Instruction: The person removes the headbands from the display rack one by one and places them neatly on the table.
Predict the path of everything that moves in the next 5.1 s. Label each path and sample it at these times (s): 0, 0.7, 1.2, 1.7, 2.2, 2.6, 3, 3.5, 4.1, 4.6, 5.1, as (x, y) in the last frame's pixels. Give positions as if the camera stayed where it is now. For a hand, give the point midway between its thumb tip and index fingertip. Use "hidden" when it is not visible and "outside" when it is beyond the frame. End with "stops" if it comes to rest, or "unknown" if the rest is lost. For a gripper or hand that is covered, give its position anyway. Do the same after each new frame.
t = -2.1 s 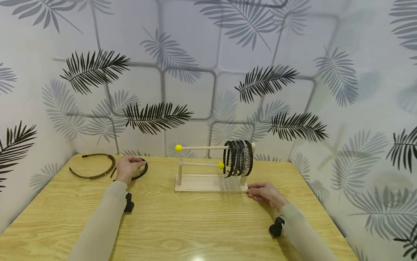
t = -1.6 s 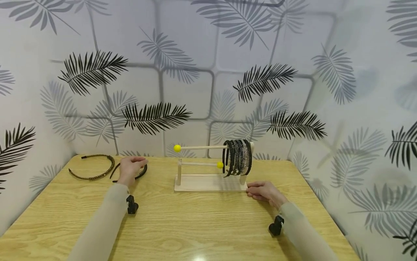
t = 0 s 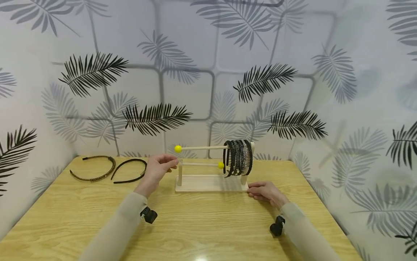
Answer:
black wavy headband: (229, 157) (229, 157) (229, 157) (229, 157) (229, 157) (229, 157) (229, 157) (229, 158) (223, 158) (214, 159) (207, 158)
left hand: (182, 157) (197, 161) (208, 164) (217, 164) (222, 163) (227, 160) (231, 157) (232, 157) (226, 158) (217, 157) (210, 158)

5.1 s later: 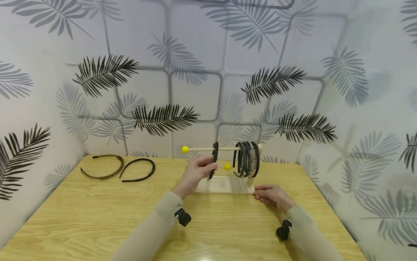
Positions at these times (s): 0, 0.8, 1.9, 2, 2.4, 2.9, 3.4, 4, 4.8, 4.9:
black wavy headband: (214, 159) (199, 155) (185, 155) (185, 155) (177, 155) (174, 161) (175, 163) (175, 166) (173, 170) (173, 170)
left hand: (217, 159) (202, 152) (189, 150) (188, 150) (184, 149) (183, 155) (187, 158) (187, 160) (183, 160) (183, 160)

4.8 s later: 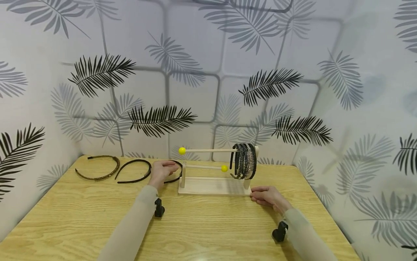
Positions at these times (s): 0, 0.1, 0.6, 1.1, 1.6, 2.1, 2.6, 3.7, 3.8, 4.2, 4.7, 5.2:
left hand: (180, 162) (180, 161) (181, 160) (181, 160) (186, 158) (196, 158) (206, 159) (227, 163) (228, 162) (235, 165) (239, 166) (235, 165)

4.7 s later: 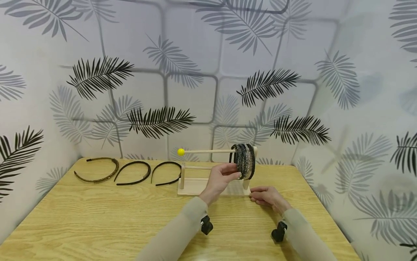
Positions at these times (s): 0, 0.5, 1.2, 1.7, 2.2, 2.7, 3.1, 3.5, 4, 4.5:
black toothed headband: (237, 161) (233, 160) (230, 161) (226, 162) (219, 162) (212, 162) (205, 160) (196, 159) (187, 159) (183, 160)
left hand: (238, 166) (233, 165) (232, 164) (228, 165) (222, 165) (214, 163) (208, 162) (199, 160) (190, 157) (185, 156)

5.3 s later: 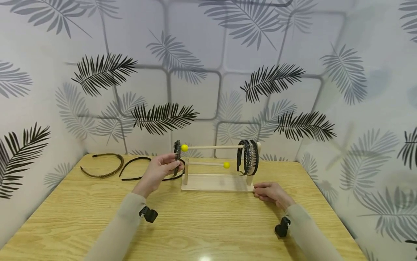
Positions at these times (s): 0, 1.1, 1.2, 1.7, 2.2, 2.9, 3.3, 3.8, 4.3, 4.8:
black toothed headband: (177, 157) (154, 165) (151, 166) (144, 171) (134, 174) (117, 180) (110, 183) (106, 186) (95, 191) (89, 193)
left hand: (183, 156) (166, 164) (163, 164) (155, 166) (148, 168) (133, 177) (128, 179) (118, 184) (110, 192) (104, 195)

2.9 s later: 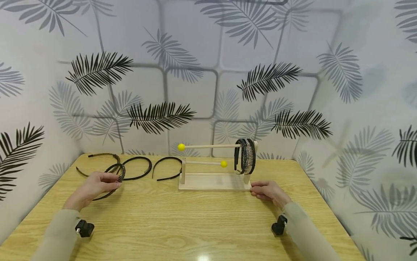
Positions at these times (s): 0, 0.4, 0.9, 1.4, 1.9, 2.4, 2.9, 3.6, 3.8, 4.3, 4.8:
black toothed headband: (113, 180) (106, 183) (101, 187) (91, 192) (85, 193) (83, 195) (80, 195) stops
left hand: (130, 176) (124, 179) (115, 184) (106, 192) (100, 195) (97, 195) (95, 195) (105, 179) (109, 177) (124, 173) (137, 170)

